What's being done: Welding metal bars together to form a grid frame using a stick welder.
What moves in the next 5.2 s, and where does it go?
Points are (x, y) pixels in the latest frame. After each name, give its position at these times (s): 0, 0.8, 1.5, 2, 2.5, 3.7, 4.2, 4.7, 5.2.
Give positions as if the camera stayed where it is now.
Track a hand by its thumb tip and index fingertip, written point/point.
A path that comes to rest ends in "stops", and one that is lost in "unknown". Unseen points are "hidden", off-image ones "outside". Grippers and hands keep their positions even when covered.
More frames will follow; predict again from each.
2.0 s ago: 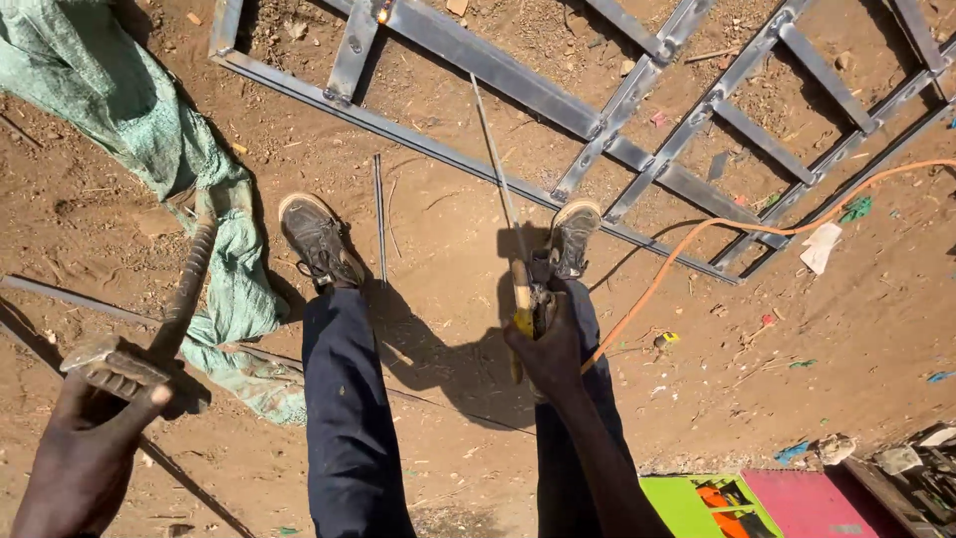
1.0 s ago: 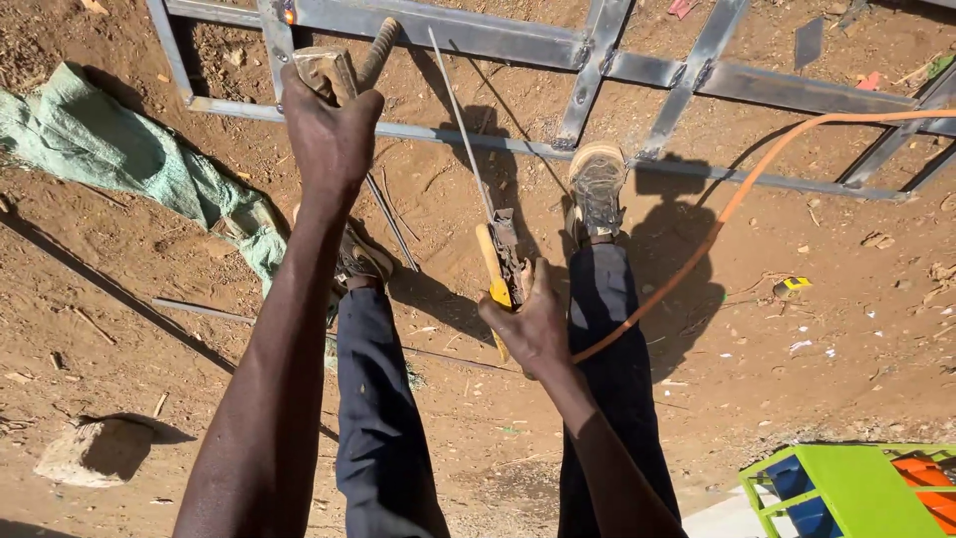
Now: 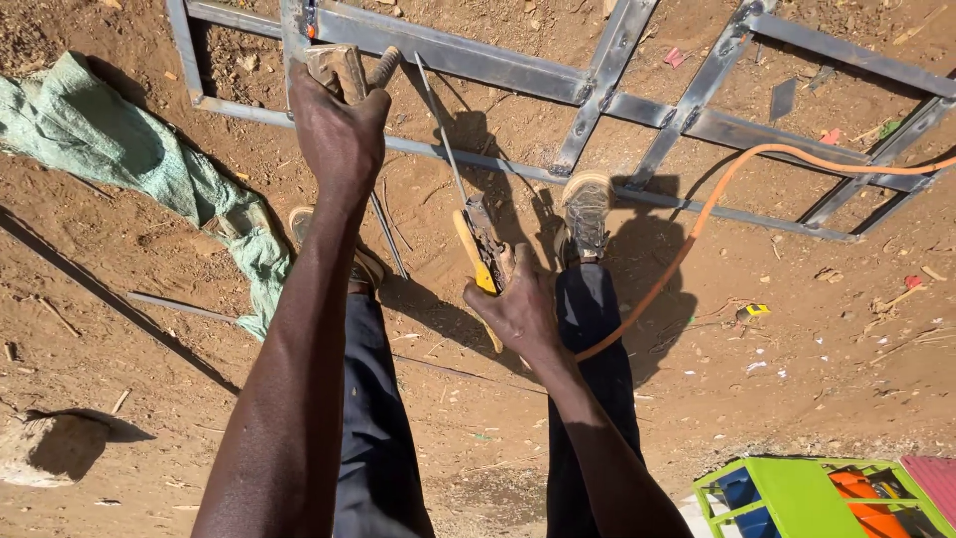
metal hammer with ribbed rebar handle: (353, 72) (349, 72) (356, 75) (357, 73) (357, 93) (472, 115) stops
yellow electrode holder with welding rod: (482, 254) (475, 246) (454, 243) (459, 243) (467, 246) (528, 262) (524, 260) (538, 254) (535, 253)
left hand: (380, 95)/(287, 65) (382, 94)/(316, 69) (385, 98)/(325, 77) (388, 96)/(327, 76) (386, 116)/(326, 92) (493, 147)/(435, 103) (492, 149)/(438, 109) stops
right hand: (468, 287)/(510, 260) (461, 284)/(503, 252) (449, 280)/(493, 259) (452, 282)/(494, 259) (461, 285)/(502, 265) (512, 293)/(551, 268) (509, 291)/(549, 273) (520, 287)/(567, 260) (522, 288)/(560, 270)

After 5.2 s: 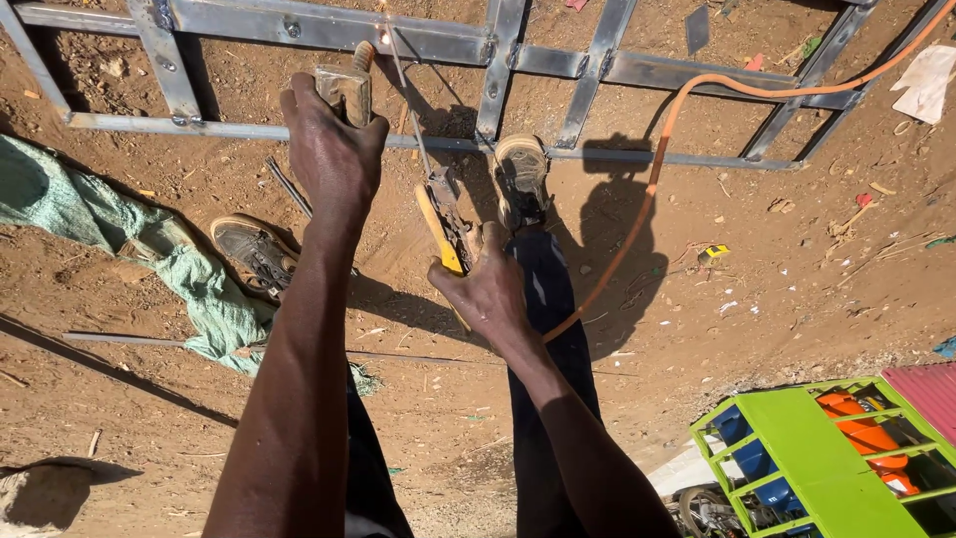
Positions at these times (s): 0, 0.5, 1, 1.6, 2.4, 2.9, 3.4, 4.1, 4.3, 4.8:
metal hammer with ribbed rebar handle: (351, 88) (347, 89) (318, 93) (416, 162) (700, 145) (722, 115) (730, 119) stops
yellow electrode holder with welding rod: (447, 227) (446, 223) (522, 248) (672, 290) (729, 268) (727, 234) (728, 233) (736, 225) (711, 220) (723, 222)
left hand: (381, 120)/(314, 86) (378, 119)/(306, 80) (352, 127)/(267, 102) (428, 212)/(389, 163) (684, 181)/(689, 143) (708, 145)/(715, 111) (714, 154)/(724, 121) (721, 156)/(733, 124) (720, 158)/(732, 125) (719, 156)/(726, 121)
right hand: (437, 266)/(478, 241) (438, 264)/(475, 238) (502, 277)/(556, 244) (659, 316)/(688, 294) (724, 284)/(742, 271) (741, 261)/(720, 238) (741, 260)/(726, 236) (749, 249)/(729, 231) (729, 245)/(712, 222) (736, 245)/(725, 225)

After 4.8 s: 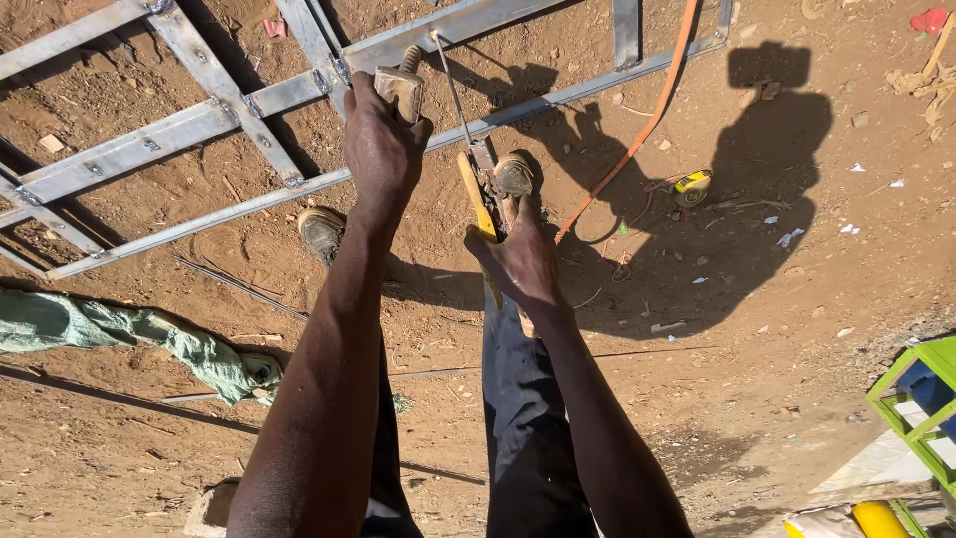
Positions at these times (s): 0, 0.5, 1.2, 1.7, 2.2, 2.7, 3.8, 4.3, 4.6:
metal hammer with ribbed rebar handle: (403, 85) (400, 87) (485, 53) (489, 39) (490, 41) (485, 50) (485, 50) (443, 134) (509, 171)
yellow electrode holder with welding rod: (482, 194) (480, 196) (570, 187) (568, 173) (572, 166) (562, 164) (583, 168) (819, 279) outside
left hand: (429, 126)/(382, 95) (426, 125)/(364, 78) (500, 97)/(463, 65) (503, 85)/(467, 45) (506, 87)/(472, 53) (510, 92)/(463, 48) (511, 94)/(461, 48) (464, 130)/(425, 146) (463, 200)/(482, 167)
right hand: (465, 225)/(531, 185) (470, 225)/(529, 187) (552, 215)/(588, 210) (554, 207)/(585, 208) (556, 200)/(583, 191) (545, 200)/(597, 169) (562, 201)/(621, 176) (768, 322)/(829, 271) outside

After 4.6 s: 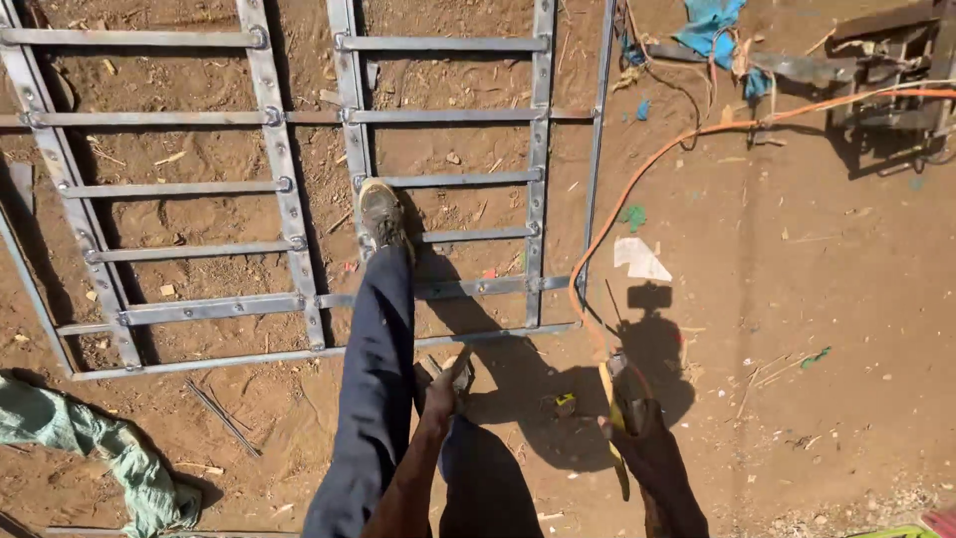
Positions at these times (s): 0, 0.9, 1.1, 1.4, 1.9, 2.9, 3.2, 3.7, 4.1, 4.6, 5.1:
metal hammer with ribbed rebar handle: (457, 371) outside outside outside outside outside outside outside outside outside outside
yellow electrode holder with welding rod: (623, 396) outside outside outside outside outside outside outside outside outside outside
left hand: (428, 382)/(442, 365) outside outside outside outside outside outside outside outside outside outside
right hand: (607, 421)/(633, 417) outside outside outside outside outside outside outside outside outside outside

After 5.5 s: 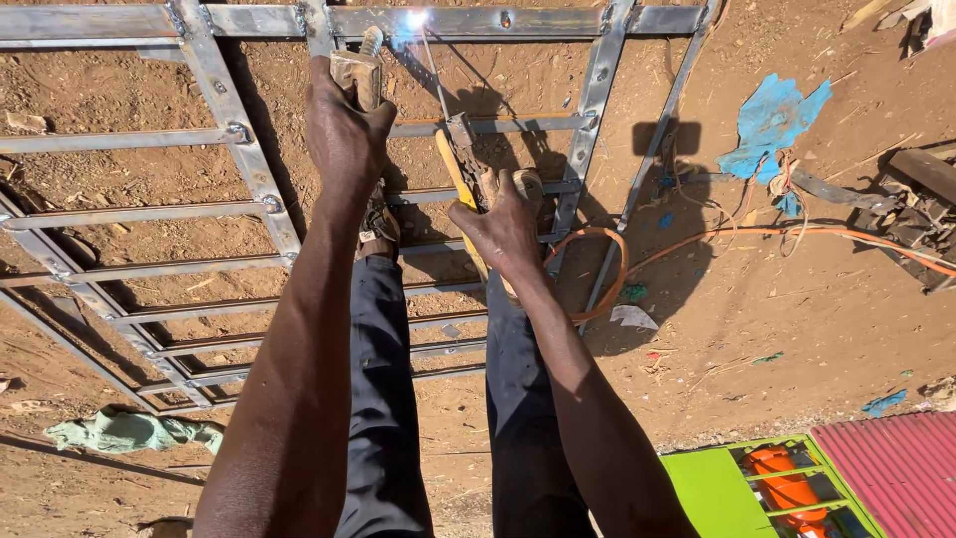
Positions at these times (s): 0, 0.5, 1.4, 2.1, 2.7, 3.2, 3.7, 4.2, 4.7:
metal hammer with ribbed rebar handle: (361, 70) (356, 69) (359, 78) (218, 228) outside outside outside outside outside
yellow electrode holder with welding rod: (462, 167) (458, 158) (458, 160) (455, 263) (324, 261) (126, 318) (99, 247) (83, 198) (73, 198)
left hand: (388, 106)/(328, 62) (383, 106)/(342, 68) (387, 115)/(340, 80) (262, 243)/(228, 226) (27, 338)/(20, 332) outside outside outside outside
right hand: (451, 205)/(507, 167) (450, 199)/(507, 158) (449, 201)/(504, 161) (422, 314)/(501, 248) (315, 298)/(378, 230) (114, 360)/(194, 290) (55, 289)/(171, 247) (51, 236)/(162, 192) (42, 235)/(147, 191)

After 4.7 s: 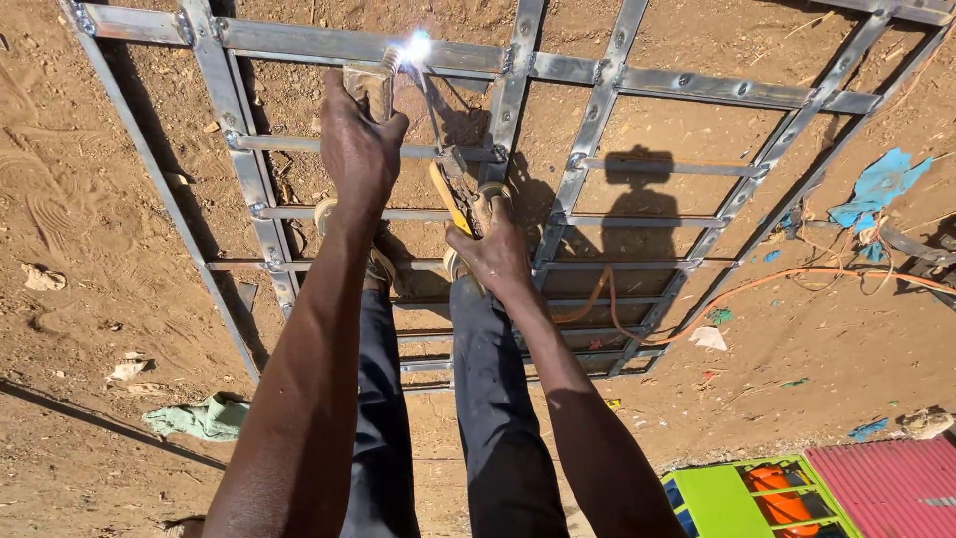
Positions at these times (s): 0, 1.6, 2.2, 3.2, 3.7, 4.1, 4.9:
metal hammer with ribbed rebar handle: (373, 87) hidden (246, 75) (250, 67) (256, 71) stops
yellow electrode holder with welding rod: (456, 194) (443, 203) (388, 193) (375, 172) (372, 167) (373, 168) (429, 190)
left hand: (401, 119)/(346, 83) (488, 100)/(453, 76) (276, 104)/(229, 78) (283, 95)/(213, 52) (288, 99)/(235, 76) (287, 100)/(236, 74) (281, 100)/(224, 71)
right hand: (447, 225)/(498, 194) (441, 231)/(474, 195) (382, 228)/(424, 206) (370, 210)/(417, 178) (371, 205)/(413, 181) (369, 206)/(422, 164) (411, 220)/(467, 197)

